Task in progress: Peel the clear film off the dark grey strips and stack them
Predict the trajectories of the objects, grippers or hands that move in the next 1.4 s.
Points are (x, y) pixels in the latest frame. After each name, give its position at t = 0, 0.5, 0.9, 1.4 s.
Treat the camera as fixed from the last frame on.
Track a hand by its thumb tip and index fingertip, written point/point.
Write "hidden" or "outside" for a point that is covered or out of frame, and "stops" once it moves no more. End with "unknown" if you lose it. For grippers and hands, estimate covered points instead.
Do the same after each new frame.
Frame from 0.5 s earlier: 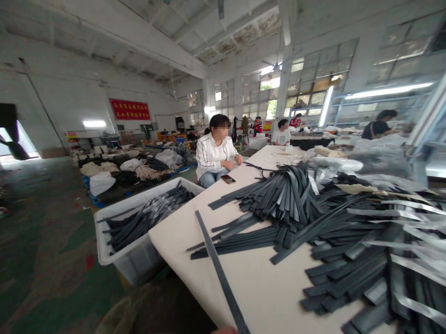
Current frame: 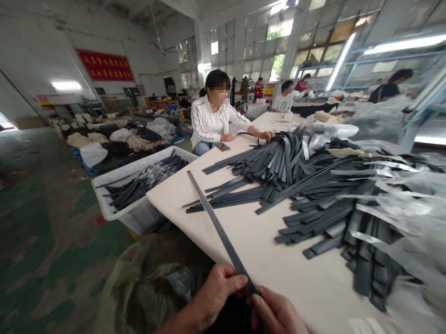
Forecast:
dark grey strip: (244, 276) (250, 290) (249, 289) (242, 329)
clear film sleeve: (223, 237) (224, 235) (228, 238) (232, 308)
left hand: (249, 275)/(251, 285) (243, 271)/(246, 279) (247, 296)/(259, 313) (201, 213)/(205, 206)
right hand: (251, 292)/(248, 307) (265, 295)/(252, 285) (246, 283)/(236, 270) (290, 325)/outside

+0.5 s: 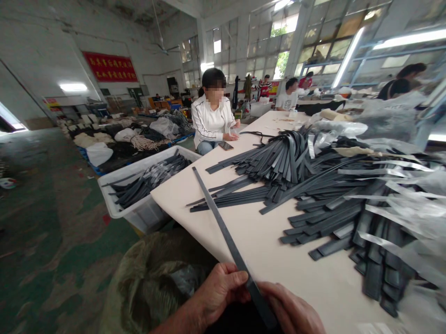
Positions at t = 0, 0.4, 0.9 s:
dark grey strip: (254, 292) (254, 291) (247, 331)
clear film sleeve: (227, 236) (232, 239) (236, 310)
left hand: (247, 273)/(251, 280) (251, 299)/(264, 316) (204, 213)/(209, 206)
right hand: (270, 297)/(257, 287) (251, 285)/(240, 272) (297, 329)/outside

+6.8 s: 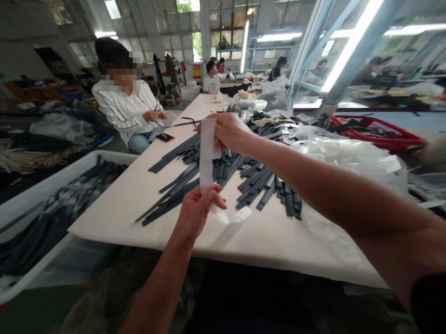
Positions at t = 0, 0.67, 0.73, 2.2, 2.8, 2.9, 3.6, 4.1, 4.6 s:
clear film sleeve: (207, 181) (170, 186) (172, 196) (197, 203) (91, 206) (64, 206) (142, 246) (148, 248) (147, 256)
left hand: (215, 191)/(220, 191) (177, 235)/(180, 228) (178, 232)/(181, 226) (209, 244)/(205, 255) (118, 180)/(139, 190) (114, 200)/(130, 199) (168, 218)/(170, 217) (164, 229)/(166, 228) (163, 233)/(164, 233)
right hand: (208, 127)/(199, 133) (189, 168)/(189, 162) (187, 189)/(192, 189) (197, 212)/(198, 214) (256, 191)/(250, 191) (255, 189)/(250, 190) (210, 211)/(208, 212) (236, 207)/(229, 209) (235, 208)/(229, 209)

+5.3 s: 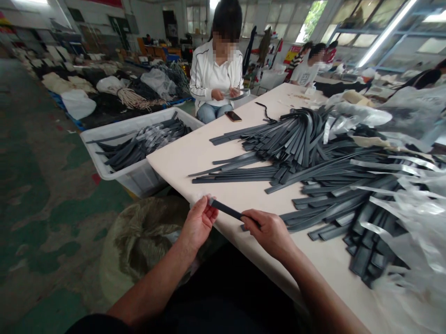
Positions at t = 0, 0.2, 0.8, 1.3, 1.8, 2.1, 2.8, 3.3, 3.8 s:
clear film sleeve: (195, 204) (193, 208) (178, 205) (168, 192) (195, 222) (193, 216) (215, 245) (205, 271) (211, 314)
dark grey strip: (289, 227) (284, 231) (239, 273) (221, 242) (205, 229) (209, 234) (219, 254) (216, 282) (212, 317)
left hand: (207, 196)/(207, 197) (209, 203)/(209, 203) (196, 226)/(199, 226) (200, 231)/(203, 229) (210, 238)/(214, 237) (200, 228)/(203, 227) (220, 249)/(222, 248) (154, 216)/(161, 209) (228, 252)/(231, 255)
right hand: (244, 217)/(240, 220) (233, 219)/(229, 223) (233, 273)/(221, 245) (228, 255)/(220, 230) (227, 252)/(218, 229) (244, 267)/(231, 241) (225, 267)/(211, 254) (262, 309)/(252, 322) (279, 237)/(262, 236)

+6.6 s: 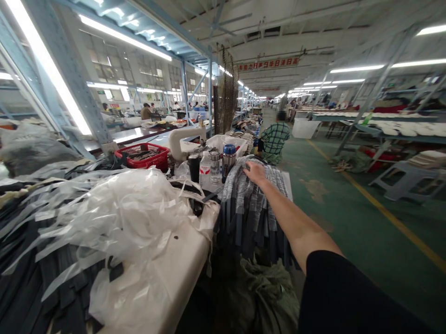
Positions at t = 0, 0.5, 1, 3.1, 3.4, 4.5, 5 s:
right hand: (243, 169)/(246, 164) (242, 162)/(244, 159) (170, 256)/(158, 242) unknown

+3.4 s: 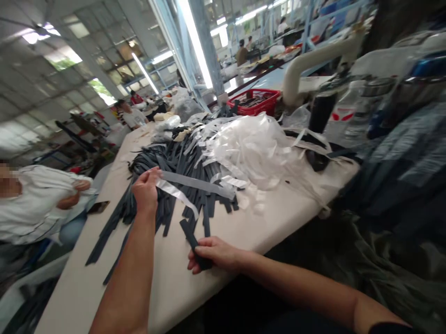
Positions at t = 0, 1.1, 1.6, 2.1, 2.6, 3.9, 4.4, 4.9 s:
dark grey strip: (202, 260) (181, 264) (194, 245) (196, 238) (196, 240) (224, 262) (236, 285) (255, 308)
clear film sleeve: (171, 178) (100, 262) (144, 259) (145, 253) (133, 256) (119, 293) (101, 302) (126, 298)
left hand: (156, 171)/(157, 171) (92, 247)/(107, 233) (132, 262)/(142, 257) (161, 284)/(168, 274) (157, 283)/(163, 285) (137, 297)/(146, 291) (114, 319)/(124, 310) (184, 308)/(192, 299)
right hand: (193, 249)/(190, 259) (113, 288)/(118, 296) (130, 239)/(133, 245) (131, 233)/(133, 236) (128, 236)/(133, 236) (167, 302)/(177, 308) unknown

